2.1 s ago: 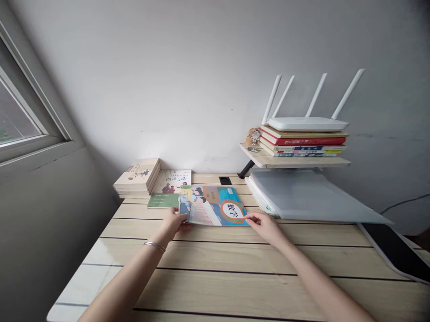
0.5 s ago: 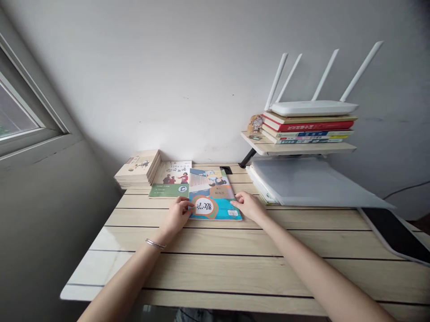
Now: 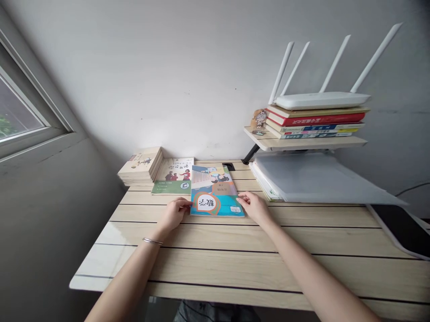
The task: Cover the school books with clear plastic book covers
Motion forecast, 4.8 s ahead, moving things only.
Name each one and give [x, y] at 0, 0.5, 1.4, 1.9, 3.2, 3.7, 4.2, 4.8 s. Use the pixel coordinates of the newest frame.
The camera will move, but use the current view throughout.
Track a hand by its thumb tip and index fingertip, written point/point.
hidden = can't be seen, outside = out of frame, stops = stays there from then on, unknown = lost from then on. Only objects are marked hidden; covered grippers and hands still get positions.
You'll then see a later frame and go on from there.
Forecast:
left hand: [185, 208]/[194, 206] [201, 216]/[201, 215] [197, 212]/[194, 217] [202, 197]/[196, 198] [188, 184]/[189, 183] [193, 212]/[193, 214] [180, 211]/[179, 217] [178, 197]/[176, 202]
right hand: [238, 198]/[238, 198] [208, 218]/[207, 215] [242, 213]/[239, 216] [242, 210]/[242, 216] [241, 200]/[242, 201] [198, 213]/[199, 214] [241, 212]/[238, 214] [220, 183]/[218, 178]

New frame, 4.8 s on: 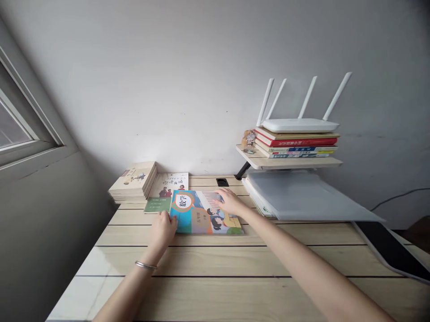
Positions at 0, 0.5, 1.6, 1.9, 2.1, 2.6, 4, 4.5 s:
blue math textbook: [204, 212] [206, 216] [219, 213] [217, 212] [215, 212] [217, 213] [170, 191] [169, 192]
left hand: [172, 216]/[170, 221] [173, 220]/[171, 222] [200, 219]/[198, 219] [200, 217]/[199, 217] [199, 218]/[199, 218] [194, 222]/[193, 223] [145, 211]/[147, 207] [147, 212]/[150, 206]
right hand: [216, 200]/[213, 195] [204, 199]/[209, 197] [231, 208]/[235, 212] [233, 213]/[232, 220] [238, 224]/[238, 229] [239, 227]/[236, 221] [183, 198]/[182, 199] [184, 200]/[184, 203]

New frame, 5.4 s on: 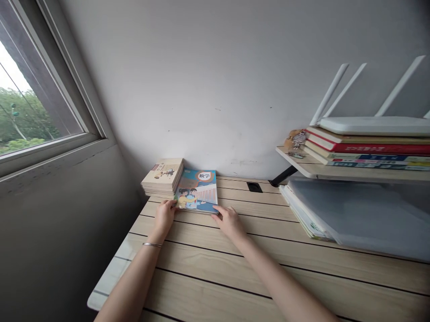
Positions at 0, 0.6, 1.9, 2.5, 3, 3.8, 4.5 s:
clear plastic book cover: hidden hidden hidden hidden [403, 217] [290, 246] [278, 248]
frosted plastic sheets: hidden hidden hidden hidden [396, 217] [288, 245] [274, 246]
left hand: [174, 207]/[176, 202] [174, 208]/[177, 201] [237, 251]/[244, 238] [235, 248]/[244, 236] [234, 248]/[243, 237] [249, 267]/[258, 263] [247, 246]/[236, 257]
right hand: [215, 215]/[212, 208] [215, 215]/[210, 210] [264, 246]/[254, 240] [333, 230]/[324, 214] [346, 229]/[330, 223] [320, 296]/[308, 296] [311, 251]/[311, 257]

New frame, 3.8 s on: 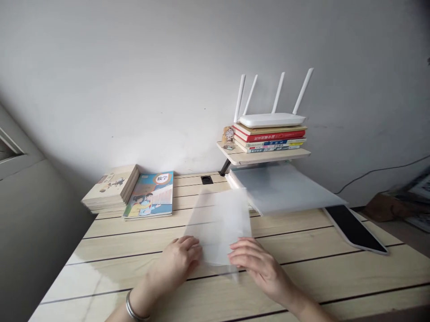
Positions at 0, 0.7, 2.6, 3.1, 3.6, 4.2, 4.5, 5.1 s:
clear plastic book cover: [216, 229] [212, 233] [192, 248] stops
frosted plastic sheets: [222, 227] [215, 231] hidden [247, 258] [323, 247] [282, 188] [283, 185] hidden
stack of translucent plastic covers: [282, 189] [282, 189] [282, 189] [282, 189] [282, 189] [282, 189] [279, 187] [292, 175]
left hand: [196, 258]/[204, 251] [193, 239]/[185, 253] [192, 258]/[196, 244] [216, 259]/[212, 224] [252, 220]/[250, 215] [257, 212]/[254, 204] [259, 211]/[259, 204] [255, 197]/[251, 191]
right hand: [240, 262]/[231, 266] [240, 227]/[241, 231] unknown

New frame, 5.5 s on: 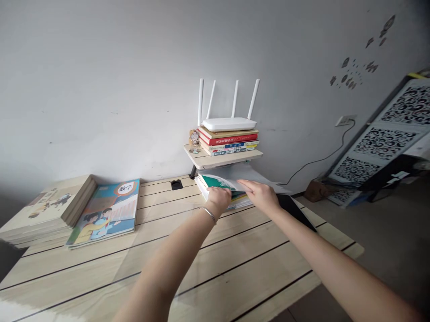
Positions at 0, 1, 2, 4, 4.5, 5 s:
teal book with tree illustration: [218, 183] [182, 250] [184, 261] hidden hidden [223, 281]
clear plastic book cover: [151, 268] [151, 268] [151, 268] [129, 312] outside [118, 321]
stack of translucent plastic covers: [245, 176] [240, 188] [236, 195] stops
left hand: [228, 195]/[229, 196] [125, 244]/[137, 226] [164, 268]/[155, 254] outside/[97, 320] outside outside/[177, 311]
right hand: [246, 186]/[235, 181] [241, 200]/[229, 198] [199, 246]/[203, 241] unknown

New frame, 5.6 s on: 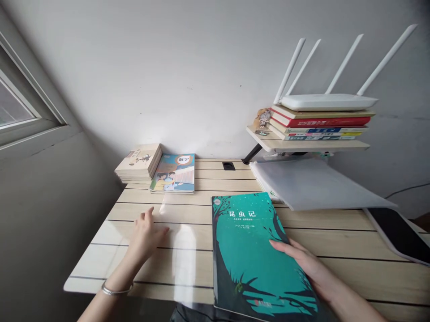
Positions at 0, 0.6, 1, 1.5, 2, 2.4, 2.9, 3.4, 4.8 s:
teal book with tree illustration: [259, 250] [250, 253] [252, 249] [247, 209] [246, 209] [245, 211] [243, 214] stops
clear plastic book cover: [185, 246] [184, 250] [189, 253] [198, 213] [194, 216] stops
left hand: [164, 225]/[152, 209] [166, 228]/[155, 219] [168, 226]/[169, 223] [168, 195]/[165, 194] [166, 197]/[164, 200] stops
right hand: [269, 240]/[260, 235] [267, 248]/[265, 245] [268, 236]/[262, 231] [255, 196]/[255, 196] [257, 195]/[254, 198] [254, 200]/[252, 202] [252, 202]/[253, 207] [254, 202]/[255, 208] [252, 202]/[251, 205]

